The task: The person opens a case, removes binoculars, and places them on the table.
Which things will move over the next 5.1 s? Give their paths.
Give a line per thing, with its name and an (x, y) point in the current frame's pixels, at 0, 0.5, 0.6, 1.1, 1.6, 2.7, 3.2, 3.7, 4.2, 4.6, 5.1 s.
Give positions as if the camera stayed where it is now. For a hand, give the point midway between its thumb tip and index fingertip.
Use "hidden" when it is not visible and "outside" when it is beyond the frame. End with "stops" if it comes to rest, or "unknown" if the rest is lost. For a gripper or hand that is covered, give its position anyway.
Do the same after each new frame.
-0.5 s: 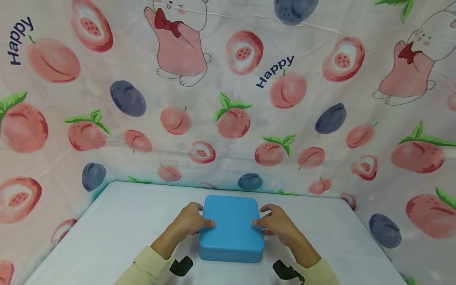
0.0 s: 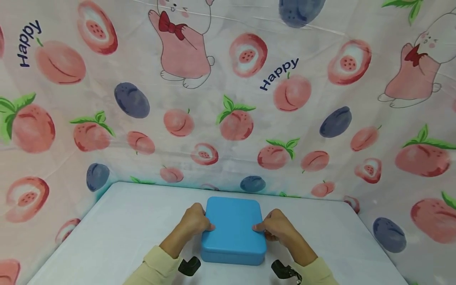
blue square case lid: (234, 225) (233, 225) (233, 225) (233, 227) (235, 225) (233, 216) (227, 215) (218, 214) (211, 214) (202, 213) (193, 214)
left hand: (210, 221) (209, 221) (209, 221) (209, 223) (212, 223) (207, 212) (201, 211) (192, 208) (185, 210) (176, 210) (167, 210)
right hand: (259, 226) (259, 225) (260, 225) (259, 229) (257, 227) (260, 219) (254, 218) (248, 217) (241, 216) (233, 216) (224, 215)

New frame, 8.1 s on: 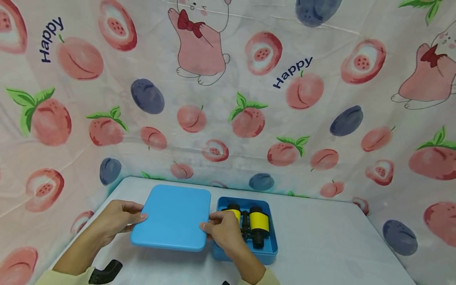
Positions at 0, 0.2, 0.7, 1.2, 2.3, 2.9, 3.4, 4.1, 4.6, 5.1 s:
blue square case lid: (175, 216) (173, 217) (170, 217) (167, 218) (162, 221) (158, 223) (156, 225) stops
left hand: (148, 212) (147, 212) (144, 212) (142, 214) (137, 216) (134, 218) (132, 220) stops
right hand: (205, 220) (203, 219) (201, 220) (198, 221) (193, 224) (190, 226) (187, 229) (186, 233) stops

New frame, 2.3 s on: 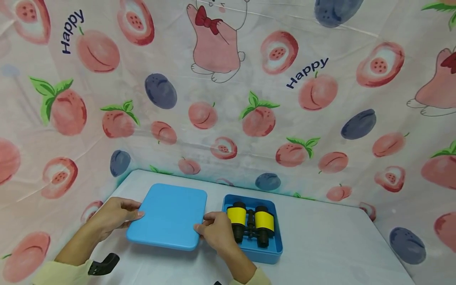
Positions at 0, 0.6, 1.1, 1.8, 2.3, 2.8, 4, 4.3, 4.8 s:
blue square case lid: (170, 215) (166, 217) (164, 219) (164, 221) (163, 221) (164, 221) (166, 225) stops
left hand: (145, 209) (142, 211) (140, 213) (140, 214) (140, 215) (141, 215) (144, 211) (157, 210) (192, 208)
right hand: (199, 220) (197, 222) (194, 224) (193, 228) (192, 228) (192, 229) (193, 220) (203, 216) (228, 211)

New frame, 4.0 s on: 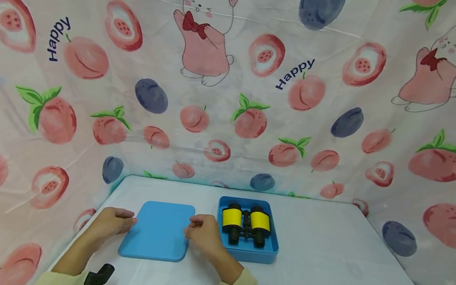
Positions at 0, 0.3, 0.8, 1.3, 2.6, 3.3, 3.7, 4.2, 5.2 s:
yellow and black binoculars: (247, 222) (247, 222) (247, 222) (247, 222) (246, 221) (246, 221) (245, 220) (246, 217) (256, 211)
left hand: (138, 217) (151, 215) (187, 212) (215, 216) (220, 221) stops
right hand: (188, 224) (198, 219) (223, 213) (243, 211) (241, 223) (241, 223) (240, 222) (242, 218) (252, 212)

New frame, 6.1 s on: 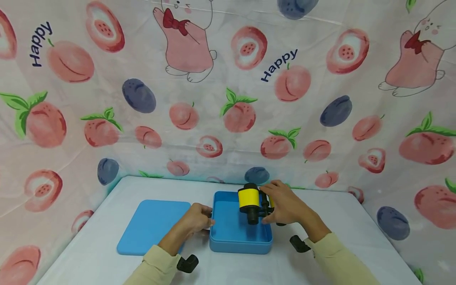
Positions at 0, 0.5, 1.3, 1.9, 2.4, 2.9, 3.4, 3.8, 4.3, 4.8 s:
yellow and black binoculars: (264, 203) (272, 202) (285, 201) (294, 203) (294, 204) (293, 207) (293, 211) (295, 213) stops
right hand: (260, 203) (269, 202) (282, 203) (290, 204) (291, 206) (291, 208) (290, 212) (292, 214) stops

